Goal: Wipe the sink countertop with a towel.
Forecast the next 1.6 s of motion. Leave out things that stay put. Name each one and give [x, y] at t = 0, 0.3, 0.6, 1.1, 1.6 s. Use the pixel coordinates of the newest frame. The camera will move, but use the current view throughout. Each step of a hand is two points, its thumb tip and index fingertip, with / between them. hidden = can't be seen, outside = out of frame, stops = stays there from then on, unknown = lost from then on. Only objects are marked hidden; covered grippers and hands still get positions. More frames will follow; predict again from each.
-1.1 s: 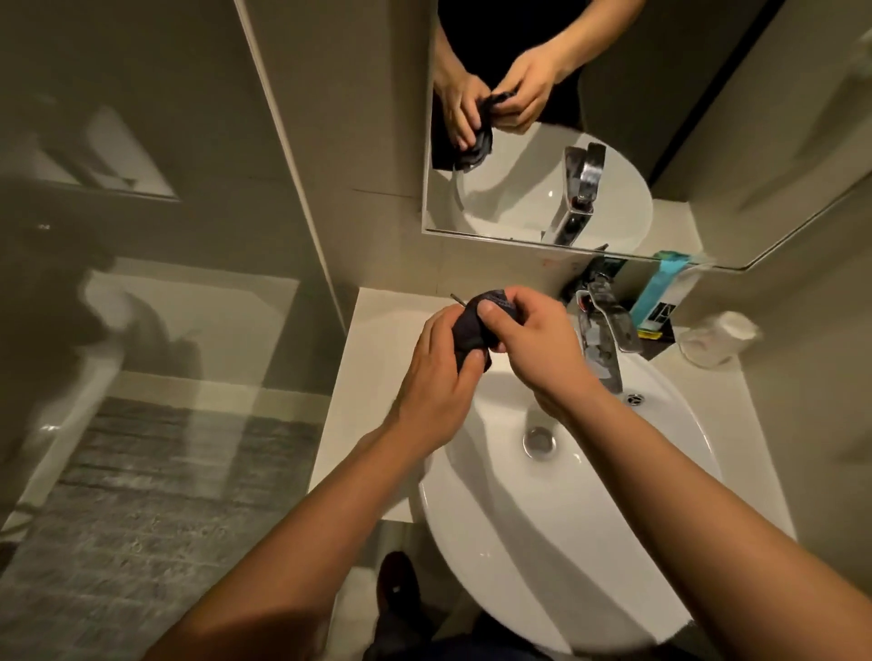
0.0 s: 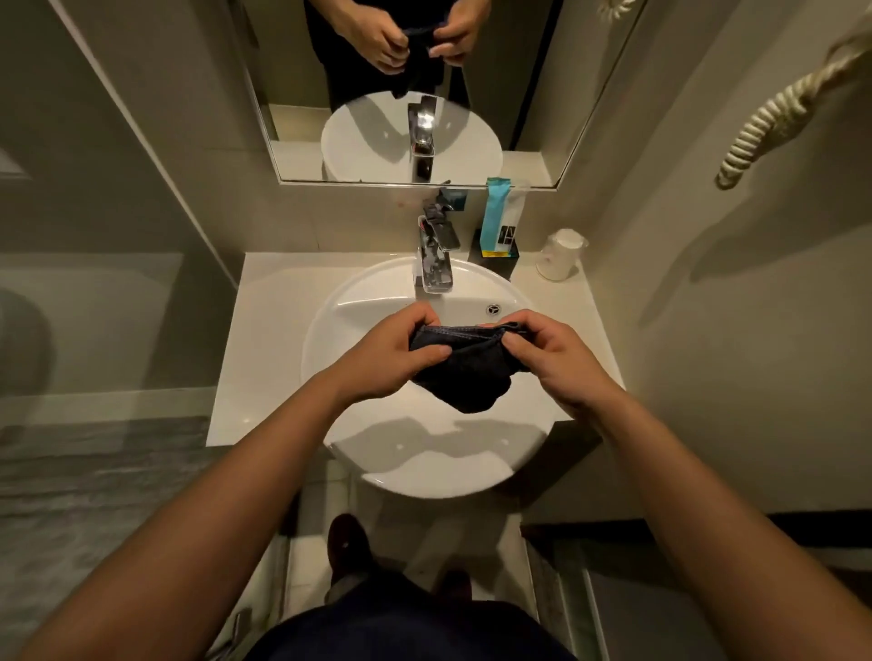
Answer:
dark navy towel: [469, 365] [486, 445] [475, 500] [465, 479] [468, 491]
left hand: [445, 351]/[433, 344] [463, 419]/[448, 416] [452, 468]/[440, 470] [439, 461]/[430, 455] [461, 506]/[453, 454]
right hand: [504, 338]/[489, 334] [519, 401]/[508, 402] [502, 452]/[492, 454] [488, 443]/[479, 426] [480, 508]/[465, 458]

